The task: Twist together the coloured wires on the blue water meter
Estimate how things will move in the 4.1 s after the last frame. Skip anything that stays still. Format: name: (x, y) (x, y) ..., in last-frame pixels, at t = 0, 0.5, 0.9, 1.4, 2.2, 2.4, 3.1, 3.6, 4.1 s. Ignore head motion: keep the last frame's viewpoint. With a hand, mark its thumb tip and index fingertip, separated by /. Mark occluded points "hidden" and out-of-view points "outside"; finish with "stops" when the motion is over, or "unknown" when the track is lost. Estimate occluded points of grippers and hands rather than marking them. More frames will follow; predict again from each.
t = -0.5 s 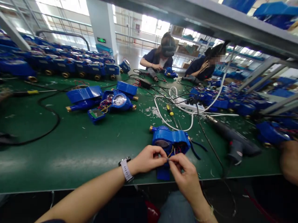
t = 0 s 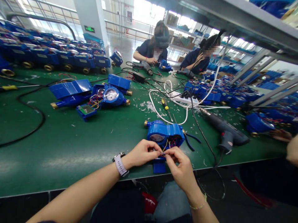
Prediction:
left hand: (161, 154)/(162, 156) (160, 155)/(160, 157) (161, 155)/(161, 156) (159, 153)/(160, 156) (158, 149)/(152, 152) (158, 150)/(156, 152) (163, 157)/(161, 156) (163, 153)/(160, 156) (164, 157)/(161, 157)

